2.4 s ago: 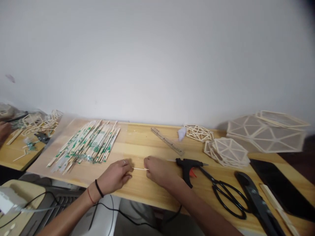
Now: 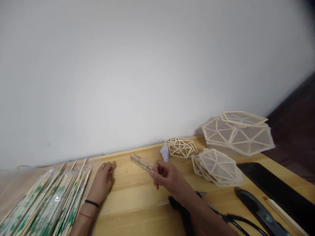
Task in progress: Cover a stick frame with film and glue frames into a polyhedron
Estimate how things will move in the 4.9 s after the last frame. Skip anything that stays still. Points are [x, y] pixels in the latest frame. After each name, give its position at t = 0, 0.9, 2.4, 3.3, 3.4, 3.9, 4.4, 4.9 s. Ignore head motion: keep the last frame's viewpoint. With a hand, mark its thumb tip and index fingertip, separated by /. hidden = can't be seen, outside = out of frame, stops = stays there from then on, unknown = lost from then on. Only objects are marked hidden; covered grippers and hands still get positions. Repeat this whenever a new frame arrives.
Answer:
left hand: [112, 171]/[114, 174] [104, 165]/[104, 167] [115, 175]/[116, 177] [113, 169]/[113, 165] [113, 169]/[114, 163] [116, 172]/[117, 170] [116, 174]/[118, 175] [116, 174]/[119, 174]
right hand: [147, 172]/[157, 177] [145, 176]/[148, 176] [161, 155]/[157, 157] [149, 173]/[146, 178] [151, 170]/[149, 175] [191, 161]/[190, 152] [179, 158]/[176, 141] [177, 152]/[177, 147]

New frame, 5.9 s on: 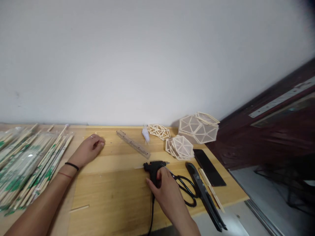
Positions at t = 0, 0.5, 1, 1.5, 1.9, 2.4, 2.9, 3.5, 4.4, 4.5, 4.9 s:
black hot glue gun: [154, 170] [125, 160] [101, 149] stops
bare pentagonal stick frame: [161, 132] [161, 132] [161, 132] [156, 130] [134, 145] [134, 171] [133, 166] stops
film-covered hexagonal stick frame: [183, 146] [183, 146] [183, 146] [183, 146] [183, 146] [180, 146] [182, 144] [202, 140] [143, 138] stops
left hand: [105, 142]/[105, 146] [96, 135]/[97, 137] [83, 128]/[86, 135] [92, 133]/[93, 140] [119, 145]/[117, 134] [135, 171]/[135, 164] [132, 163]/[134, 157] [132, 161]/[133, 155] [132, 155]/[132, 153] stops
right hand: [151, 176]/[159, 180] [125, 169]/[131, 171] [133, 140]/[132, 142] [164, 129]/[162, 131] [140, 152]/[144, 157] [172, 151]/[183, 138] [179, 147]/[183, 136] [201, 137]/[198, 131] [142, 138]/[141, 142] [142, 139]/[138, 141] [141, 140]/[137, 141]

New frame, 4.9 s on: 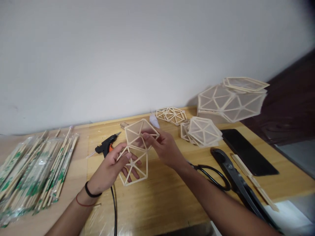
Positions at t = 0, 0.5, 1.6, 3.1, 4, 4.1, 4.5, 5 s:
bare pentagonal stick frame: [133, 165] [129, 166] [126, 165] [119, 169] [109, 155] [109, 155] [112, 153] [114, 152]
film-covered hexagonal stick frame: [141, 134] [138, 136] [135, 138] [128, 143] [103, 127] [103, 126] [105, 126] [109, 128]
film-covered hexagonal stick frame: [204, 131] [204, 131] [204, 131] [201, 125] [142, 130] [139, 136] stops
left hand: [134, 152]/[136, 149] [130, 149]/[130, 145] [129, 147]/[127, 148] [123, 147]/[123, 146] [105, 138]/[104, 141] [105, 137]/[103, 141] [107, 137]/[104, 141] [108, 137]/[107, 141]
right hand: [142, 134]/[139, 135] [139, 138]/[135, 138] [137, 142]/[132, 141] [195, 128]/[201, 115] [139, 128]/[140, 127] [137, 135]/[135, 132] [137, 140]/[132, 141] [137, 142]/[130, 149]

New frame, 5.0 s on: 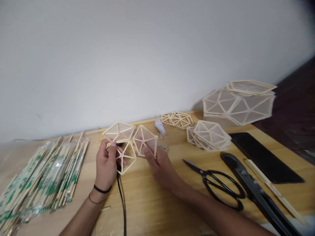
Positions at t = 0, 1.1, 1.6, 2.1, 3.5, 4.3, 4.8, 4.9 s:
right hand: [144, 146]/[137, 153] [139, 152]/[137, 161] [138, 155]/[137, 163] [139, 154]/[136, 160] [139, 158]/[137, 166] [137, 156]/[138, 164] [132, 155]/[134, 163] [133, 154]/[136, 165]

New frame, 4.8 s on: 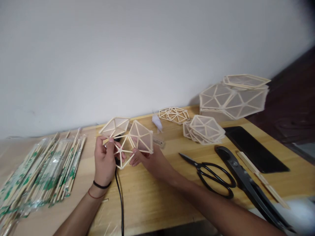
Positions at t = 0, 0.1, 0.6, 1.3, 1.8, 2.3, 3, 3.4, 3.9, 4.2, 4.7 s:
bare pentagonal stick frame: [121, 150] [121, 150] [128, 148] [135, 153] [135, 154] [135, 154] stops
film-covered hexagonal stick frame: [115, 128] [115, 128] [116, 126] [116, 140] [114, 140] [115, 139] [117, 142] [117, 141] [116, 139] stops
film-covered hexagonal stick frame: [141, 137] [142, 137] [145, 129] [148, 128] stops
left hand: [115, 137]/[110, 140] [115, 138]/[110, 140] [116, 138]/[111, 143] [124, 154]/[132, 150] [125, 147]/[134, 149] [123, 144]/[134, 146] [129, 148]/[136, 147] [129, 145]/[136, 138] unknown
right hand: [129, 150]/[131, 157] [130, 149]/[133, 159] [137, 143]/[138, 151] [140, 141]/[144, 150] [141, 142]/[141, 144] [141, 141]/[138, 139] [141, 142]/[141, 145] [140, 141]/[139, 144] [141, 141]/[144, 149] stops

